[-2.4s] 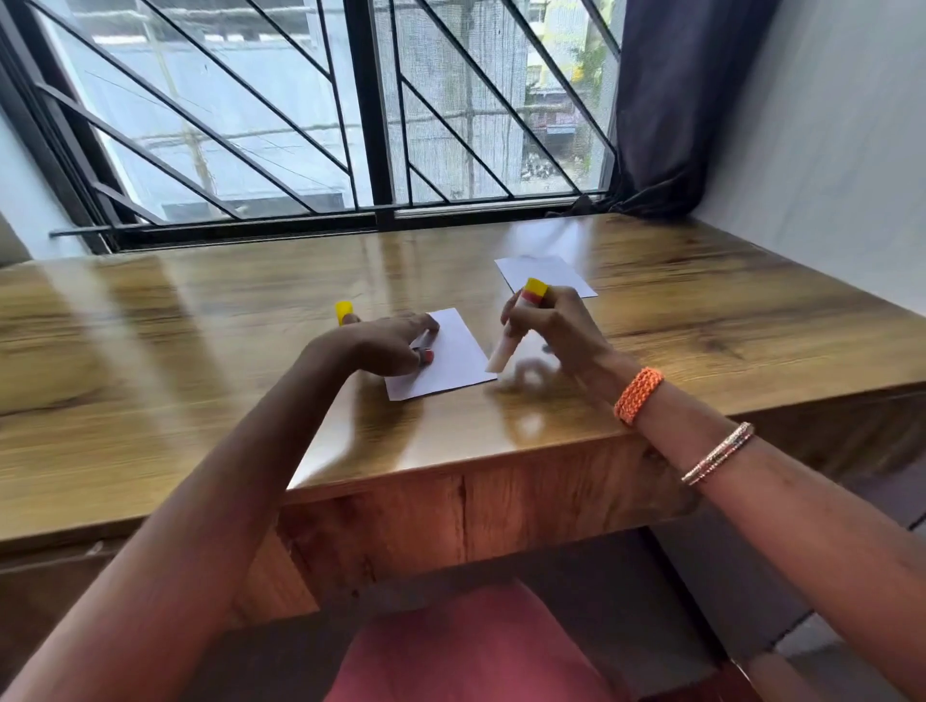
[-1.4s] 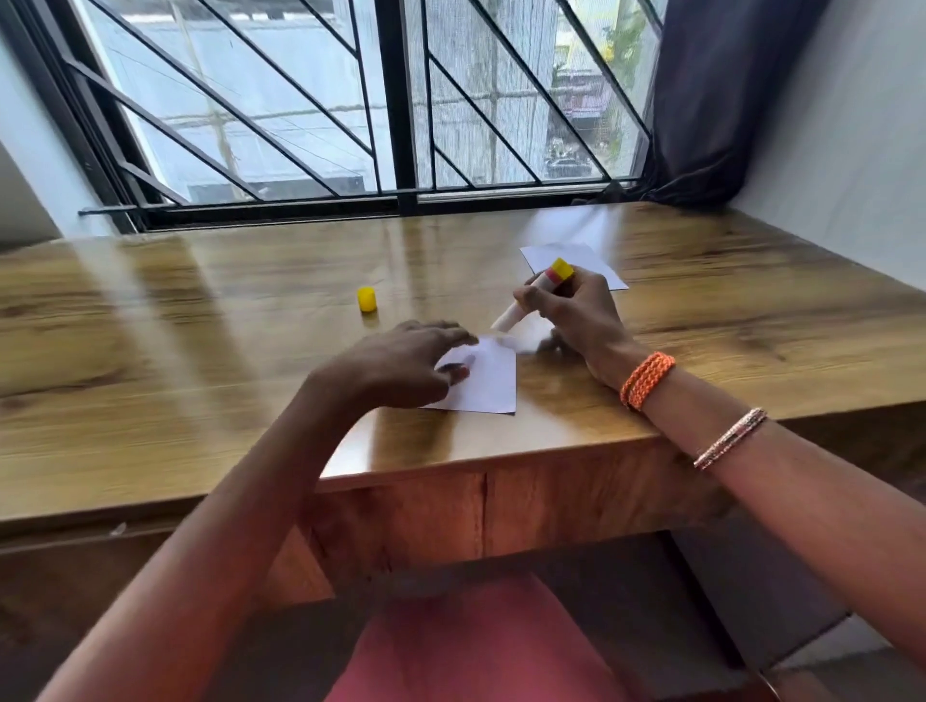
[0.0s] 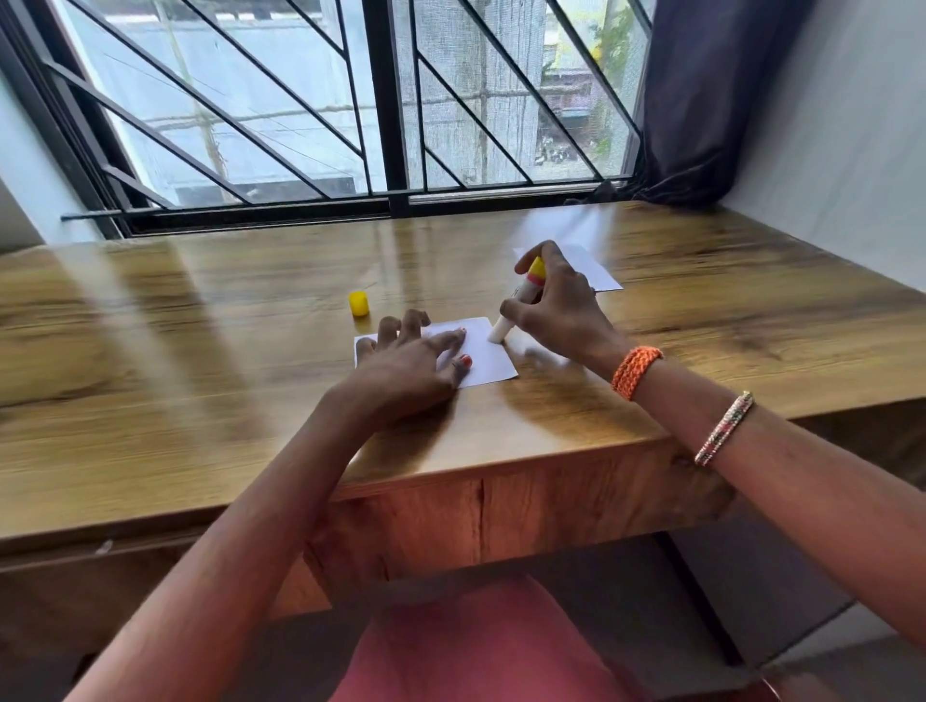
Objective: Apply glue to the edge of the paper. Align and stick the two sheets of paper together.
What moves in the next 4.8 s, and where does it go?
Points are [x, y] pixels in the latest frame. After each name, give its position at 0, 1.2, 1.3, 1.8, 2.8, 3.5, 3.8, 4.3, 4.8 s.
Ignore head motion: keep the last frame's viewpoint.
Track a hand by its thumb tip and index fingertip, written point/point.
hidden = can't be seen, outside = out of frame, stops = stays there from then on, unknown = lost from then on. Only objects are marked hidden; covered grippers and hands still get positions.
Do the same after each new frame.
glue stick with yellow base: [519, 301] [492, 244] [463, 238] [425, 245] hidden [413, 264] stops
white paper sheet: [460, 353] [437, 364] stops
white paper sheet: [582, 268] [582, 268] [582, 268] [582, 268] [582, 268] [581, 266] [584, 240] [540, 248] [433, 339]
left hand: [468, 354]/[467, 325] [432, 282]/[445, 295] [400, 252]/[422, 258] [376, 247]/[392, 245] [484, 265]/[492, 262] [555, 253]/[542, 250] [548, 212]/[548, 214] [478, 213]/[481, 217] [368, 307]/[353, 314]
right hand: [500, 303]/[519, 268] [478, 248]/[480, 245] [451, 236]/[458, 239] [425, 257]/[441, 228] [564, 231]/[562, 233] [576, 241]/[595, 256] [586, 236]/[603, 248] [561, 252]/[560, 262] [481, 293]/[492, 297]

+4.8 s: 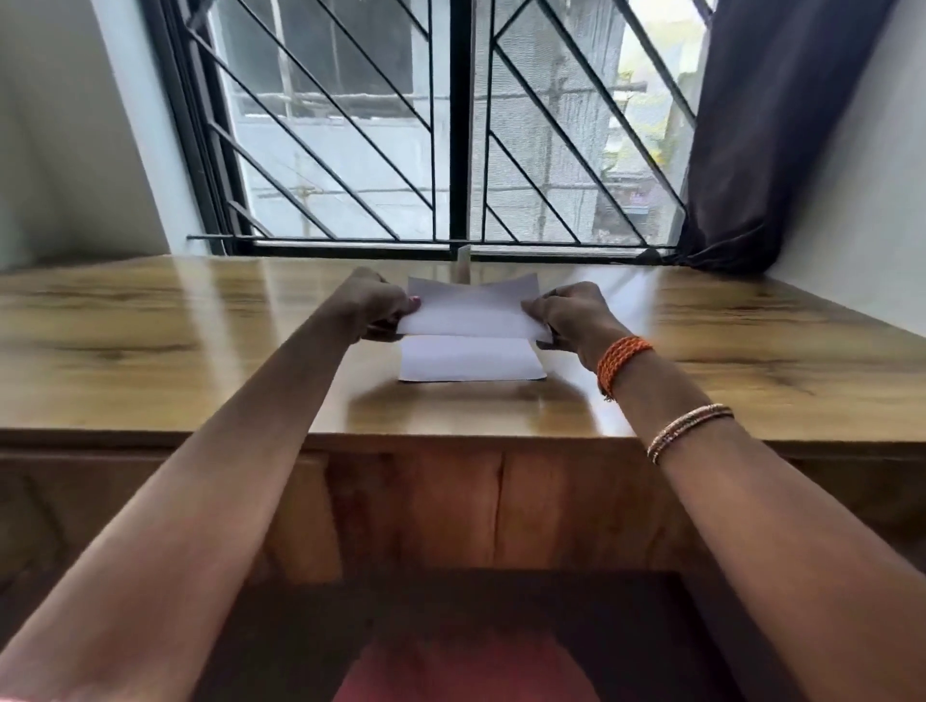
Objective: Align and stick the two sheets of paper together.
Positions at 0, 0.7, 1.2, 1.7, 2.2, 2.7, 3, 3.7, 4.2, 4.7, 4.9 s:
white paper sheet: [472, 308] [464, 340] [463, 345] [464, 348] [463, 350] stops
left hand: [419, 306]/[406, 307] [389, 337]/[392, 346] [391, 341]/[403, 341] [396, 341]/[396, 336] [402, 344]/[409, 340] [391, 338]/[402, 333] [392, 336]/[401, 331] [394, 342]/[405, 328] [419, 354]/[410, 331] [412, 351]/[413, 335] [419, 360]/[416, 338]
right hand: [518, 306]/[528, 309] [511, 324]/[526, 325] [512, 323]/[523, 329] stops

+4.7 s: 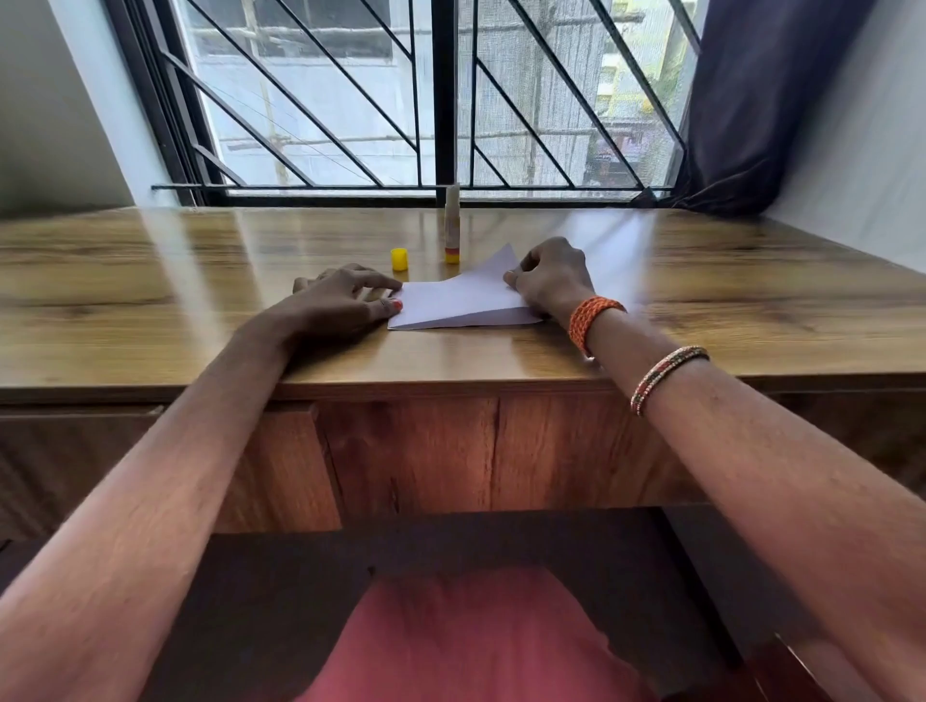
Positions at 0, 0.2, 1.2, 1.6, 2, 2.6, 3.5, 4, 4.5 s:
left hand: [404, 298]/[404, 282] [410, 307]/[407, 285] [407, 314]/[406, 277] [412, 321]/[414, 289] [415, 325]/[412, 285] [413, 325]/[415, 288] [423, 311]/[417, 290] [429, 321]/[410, 295] [427, 326]/[414, 287]
right hand: [507, 271]/[517, 274] [507, 272]/[517, 276] [505, 269]/[513, 264] [512, 269]/[511, 259] [511, 272]/[509, 265] [507, 273]/[517, 265] [505, 277]/[516, 266] [506, 279]/[527, 262] [494, 286]/[505, 268]

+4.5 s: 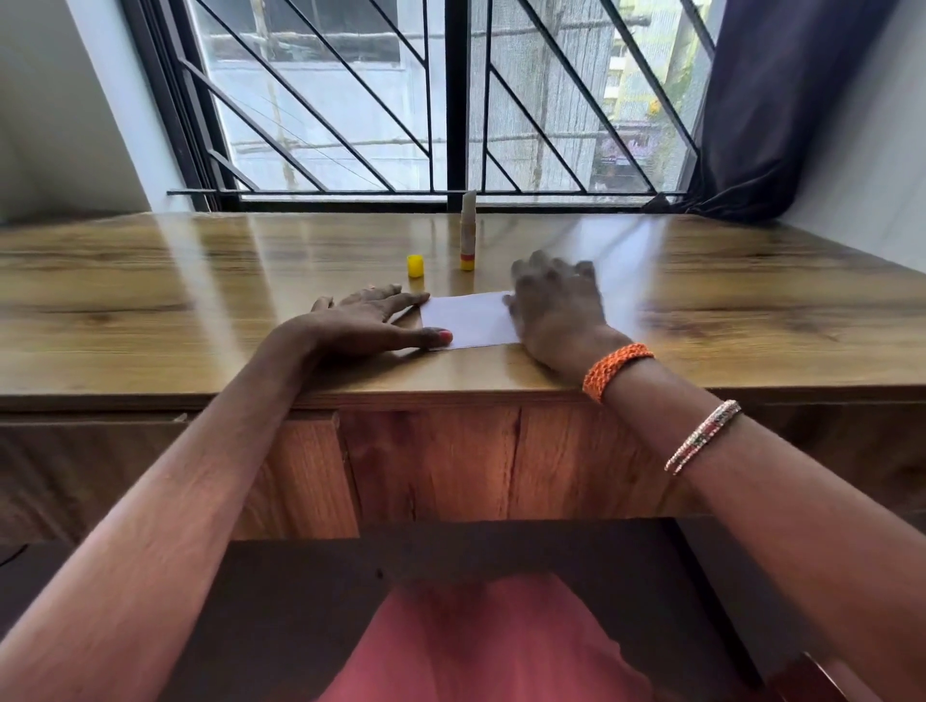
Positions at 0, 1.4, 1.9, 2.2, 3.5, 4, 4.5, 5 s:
left hand: [447, 335]/[430, 294] [447, 334]/[429, 299] [444, 334]/[430, 297] [446, 334]/[430, 294] [448, 334]/[409, 271] [440, 275]/[426, 309] [435, 299]/[413, 300] [454, 252]/[439, 214]
right hand: [512, 293]/[522, 276] [529, 332]/[568, 303] [463, 344]/[470, 318] [534, 327]/[547, 311] [464, 303]/[473, 288] [524, 297]/[544, 269] [533, 300]/[558, 267] [491, 250]/[487, 219]

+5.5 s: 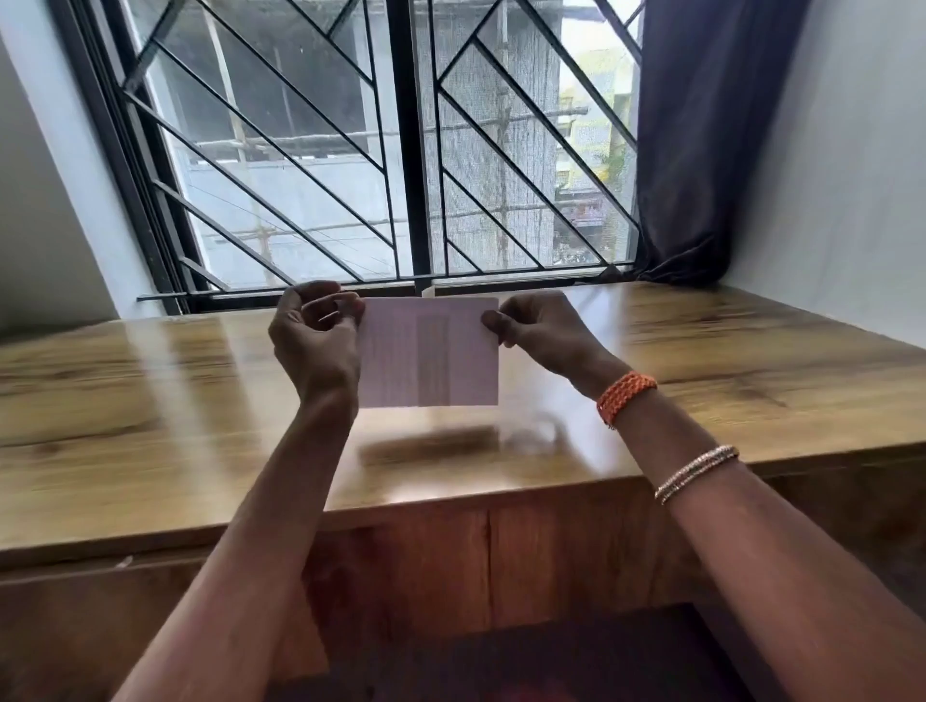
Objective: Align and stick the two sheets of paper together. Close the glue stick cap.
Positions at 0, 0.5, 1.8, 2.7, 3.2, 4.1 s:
glue stick with yellow base: [428, 292] [428, 292] [428, 292] [410, 277] stops
white paper sheet: [428, 352] [452, 330] [633, 378] stops
left hand: [357, 300]/[338, 288] [420, 338]/[405, 327] [432, 340]/[419, 333] [417, 272]/[419, 278] [414, 268]/[418, 280] [417, 268]/[426, 284]
right hand: [479, 316]/[499, 336] [501, 329]/[496, 329] [479, 303]/[495, 277] [428, 301]/[432, 289] [427, 292]/[441, 281] [430, 288]/[433, 280]

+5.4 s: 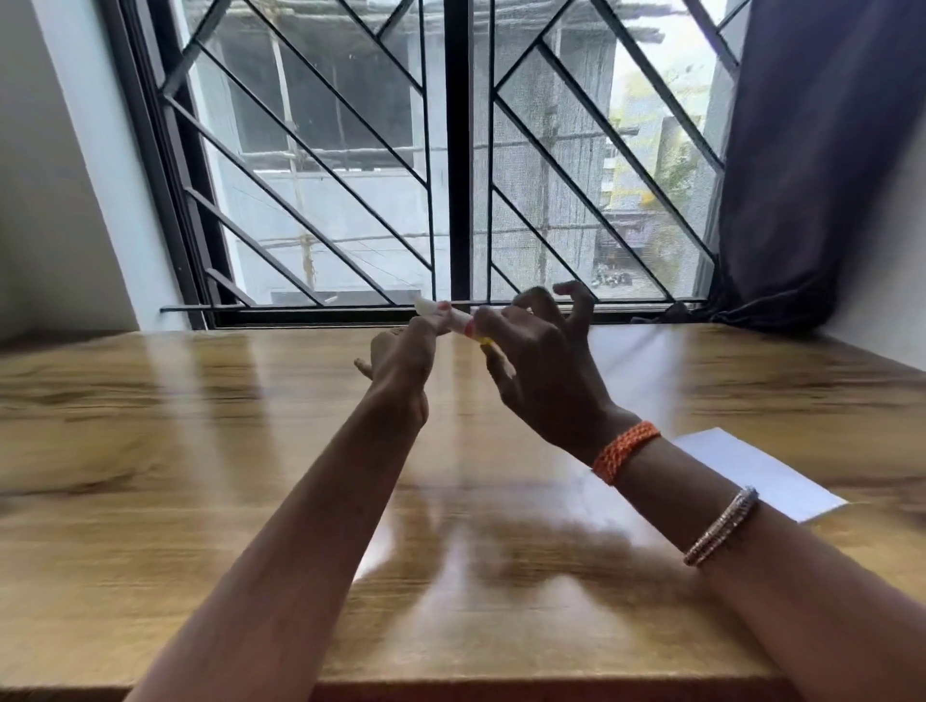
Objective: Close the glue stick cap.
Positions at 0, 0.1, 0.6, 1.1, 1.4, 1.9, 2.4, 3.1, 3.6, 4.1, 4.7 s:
left hand: [452, 292]/[454, 315] [452, 299]/[448, 316] [454, 311]/[457, 319] [455, 296]/[473, 311] [455, 295]/[472, 306] [458, 305]/[472, 308] [460, 305]/[462, 317] [461, 298]/[463, 317] [458, 307]/[456, 330] stops
right hand: [495, 345]/[472, 317] [473, 342]/[487, 321] [489, 335]/[454, 300] [484, 331]/[466, 309] [467, 336]/[480, 317] [501, 343]/[477, 317] [496, 349]/[485, 332] [493, 342]/[484, 323] [500, 344]/[473, 322] [470, 329]/[490, 328] [476, 320]/[496, 320]

